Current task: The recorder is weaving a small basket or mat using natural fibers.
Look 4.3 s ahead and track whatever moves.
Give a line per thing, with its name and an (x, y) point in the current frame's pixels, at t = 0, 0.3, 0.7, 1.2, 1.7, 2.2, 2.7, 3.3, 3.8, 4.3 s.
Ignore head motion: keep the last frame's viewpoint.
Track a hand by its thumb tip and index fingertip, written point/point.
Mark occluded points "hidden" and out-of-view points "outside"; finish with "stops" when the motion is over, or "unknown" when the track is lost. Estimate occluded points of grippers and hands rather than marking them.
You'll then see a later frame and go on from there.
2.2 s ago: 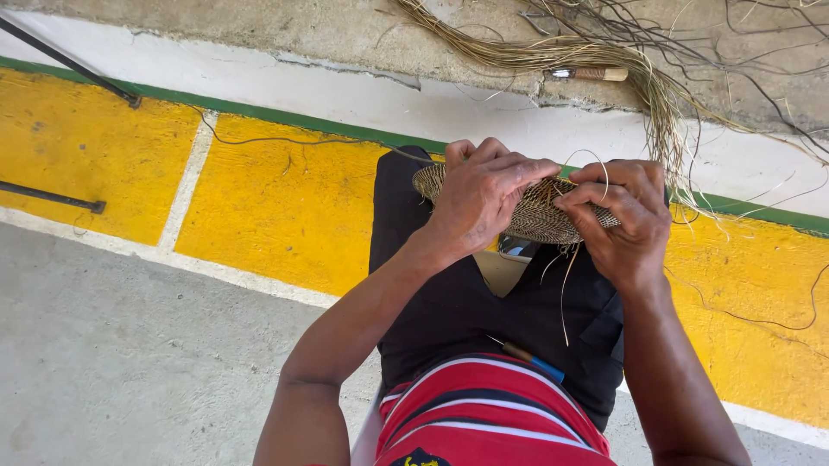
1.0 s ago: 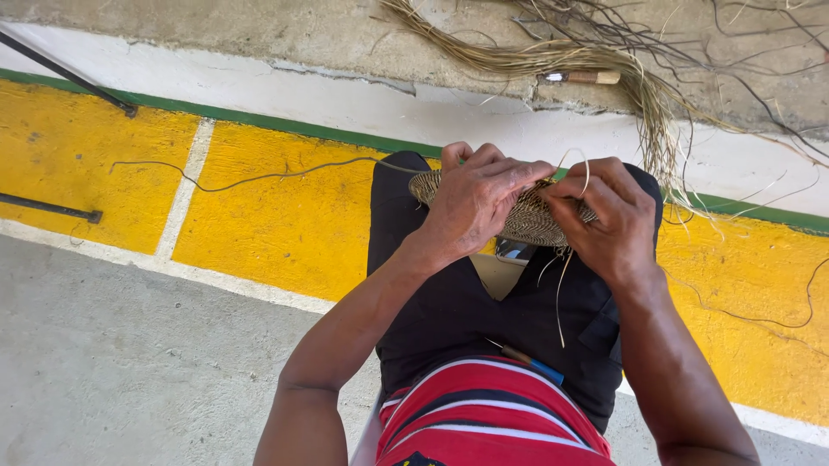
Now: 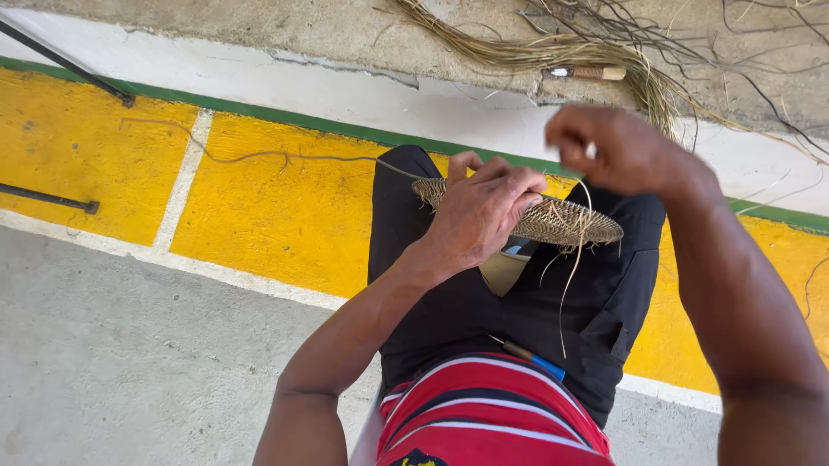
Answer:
pale fiber weaving strand: (584, 188) (575, 200) (548, 170) (556, 144) (575, 169) (577, 166) (573, 168) (559, 194) (544, 142) (551, 142)
left hand: (539, 203)/(539, 187) (537, 200)/(535, 186) (535, 193)/(538, 182) (530, 189)/(543, 176) (530, 182)/(551, 164) (528, 184)/(550, 168) (532, 182)/(554, 164) (534, 195)/(548, 140) (539, 189)/(536, 179) (537, 188)/(539, 179)
right hand: (558, 152)/(556, 144) (559, 196)/(542, 183) (588, 110)/(576, 109) (574, 66)/(589, 102) (605, 215)/(603, 210) (557, 205)/(570, 198) (550, 193)/(553, 186) (552, 188)/(538, 174) (568, 122)/(559, 120) (565, 82)/(589, 117)

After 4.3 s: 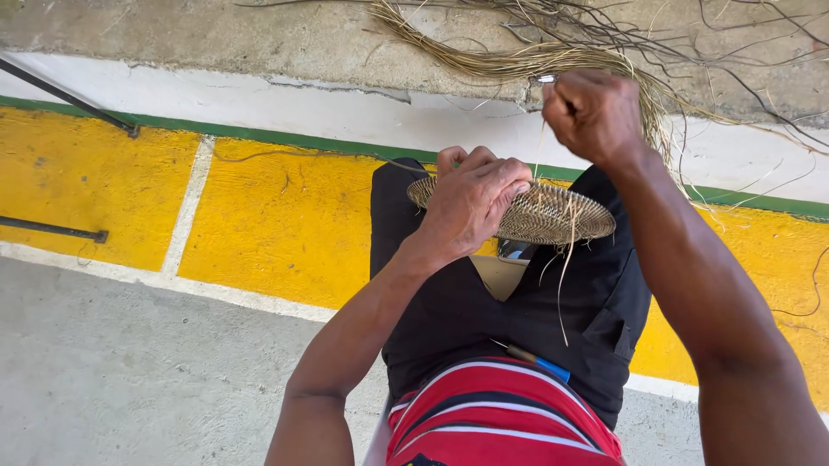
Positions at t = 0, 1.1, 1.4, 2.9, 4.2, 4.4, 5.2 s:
pale fiber weaving strand: (539, 145) (554, 162) (557, 165) (533, 134) (541, 170) (545, 168) (538, 178)
left hand: (525, 189)/(526, 181) (513, 182)/(534, 163) (518, 181)/(536, 161) (523, 184)/(519, 179) (509, 181)/(527, 165) (511, 179)/(529, 163) (518, 181)/(535, 160)
right hand: (548, 88)/(574, 119) (533, 202)/(544, 189) (533, 189)/(538, 183) (554, 96)/(555, 99) (543, 206)/(548, 195) (538, 197)/(550, 184) (551, 151)/(544, 139)

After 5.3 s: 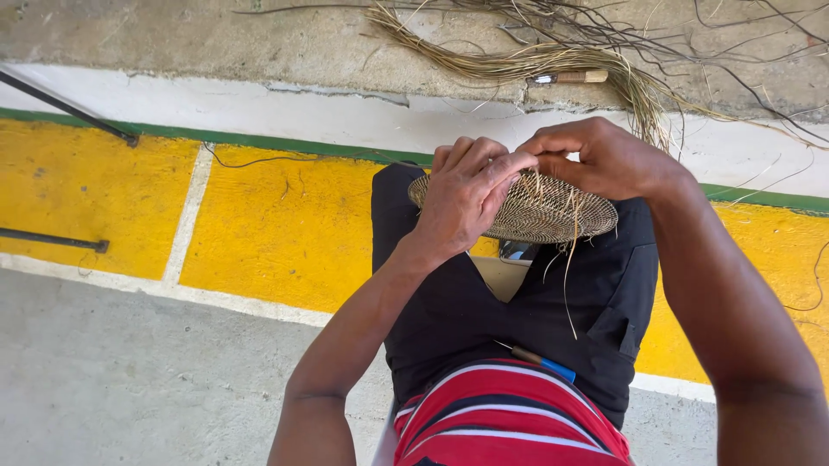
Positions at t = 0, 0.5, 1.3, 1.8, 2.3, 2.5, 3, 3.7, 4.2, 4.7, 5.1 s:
pale fiber weaving strand: (536, 179) (521, 148) (523, 161) (531, 167) (529, 170) (531, 169) (548, 202) (554, 182) (549, 183) (545, 184) (533, 153)
left hand: (519, 179)/(535, 159) (516, 182)/(531, 164) (518, 194)/(509, 182) (528, 206)/(527, 195) (523, 213)/(531, 193) (516, 210)/(536, 189) (516, 195)/(539, 176) (516, 192)/(537, 174) (514, 190)/(535, 170) (523, 194)/(522, 174) (527, 192)/(522, 183)
right hand: (536, 162)/(519, 150) (532, 149)/(511, 137) (533, 205)/(527, 181) (552, 216)/(547, 201) (554, 211)/(548, 194) (542, 175)/(532, 176) (554, 241)/(558, 217) (536, 196)/(550, 188) (533, 193)/(545, 188) (557, 159)/(549, 149) (544, 151)/(536, 149)

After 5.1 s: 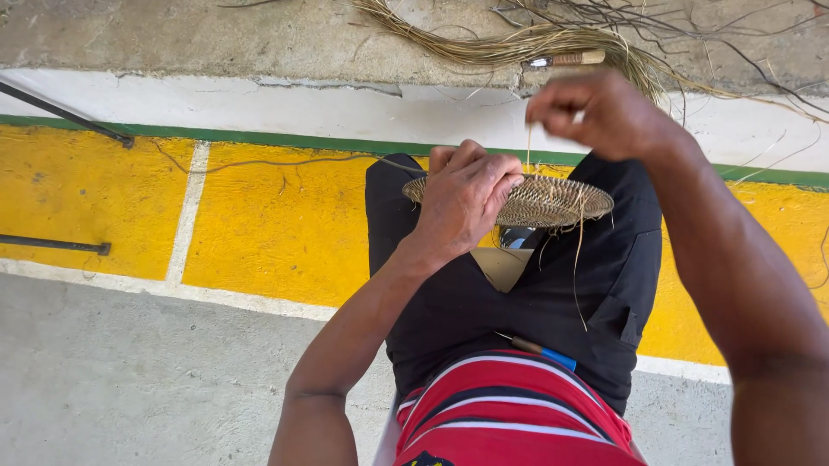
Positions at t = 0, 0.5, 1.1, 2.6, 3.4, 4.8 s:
pale fiber weaving strand: (528, 142) (519, 142) (528, 182) (532, 172) (523, 152) hidden
left hand: (523, 182)/(517, 173) (520, 179)/(518, 171) (513, 177)/(523, 163) (512, 183)/(531, 165) (515, 176)/(511, 168) (506, 176)/(527, 157)
right hand: (539, 140)/(532, 138) (535, 112)/(551, 134) (537, 213)/(535, 196) (542, 166)/(531, 149) (521, 123)/(541, 140) (537, 181)/(540, 169)

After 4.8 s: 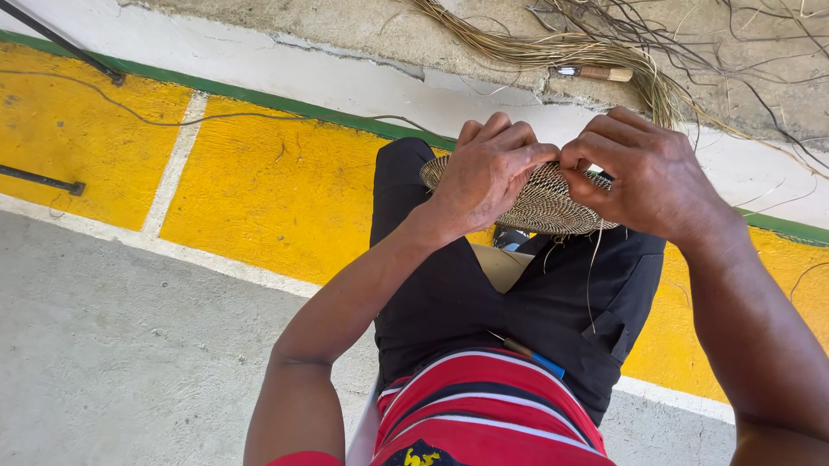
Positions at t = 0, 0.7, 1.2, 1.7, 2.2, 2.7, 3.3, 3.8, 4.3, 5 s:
round woven fiber mat: (523, 194) (524, 194) (521, 193) (529, 200) (530, 199) (536, 204) (529, 216) (529, 220) (521, 203) (521, 188)
pale fiber weaving strand: hidden hidden hidden (541, 169) (546, 143) (541, 168) hidden hidden hidden hidden
left hand: (532, 170)/(557, 154) (526, 164)/(554, 146) (530, 163)/(554, 144) (537, 177)/(541, 162) (538, 181)/(538, 168) (529, 200)/(529, 190) (522, 226)/(525, 210) (515, 239)/(517, 218) (557, 203)/(558, 184) (556, 178)/(573, 168)
right hand: (564, 179)/(570, 167) (551, 173)/(563, 163) (548, 165)/(561, 167) (555, 171)/(544, 158) (560, 154)/(551, 151) (627, 93)/(632, 105) (566, 237)/(574, 222) (559, 251)/(574, 233) (571, 184)/(569, 176) (586, 199)/(582, 185)

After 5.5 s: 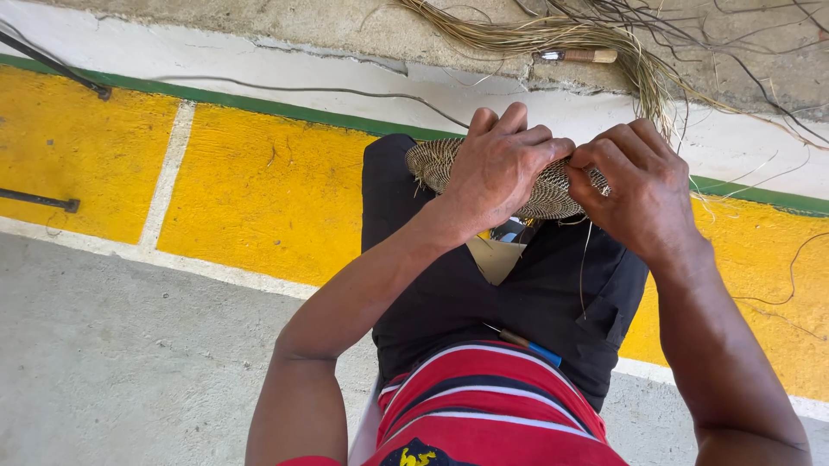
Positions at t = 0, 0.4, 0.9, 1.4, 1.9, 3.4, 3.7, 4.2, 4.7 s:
left hand: (544, 166)/(569, 147) (544, 165)/(569, 146) (543, 160)/(567, 143) (553, 144)/(555, 133) (554, 145)/(558, 131) (535, 174)/(529, 164) (539, 168)/(531, 157) (517, 162)/(545, 145) (525, 165)/(543, 146)
right hand: (577, 166)/(581, 163) (579, 168)/(585, 169) (564, 164)/(581, 159) (561, 164)/(578, 152) (568, 157)/(577, 157) (536, 169)/(551, 178) (549, 154)/(554, 159) (553, 176)/(551, 154) (552, 172)/(553, 150)

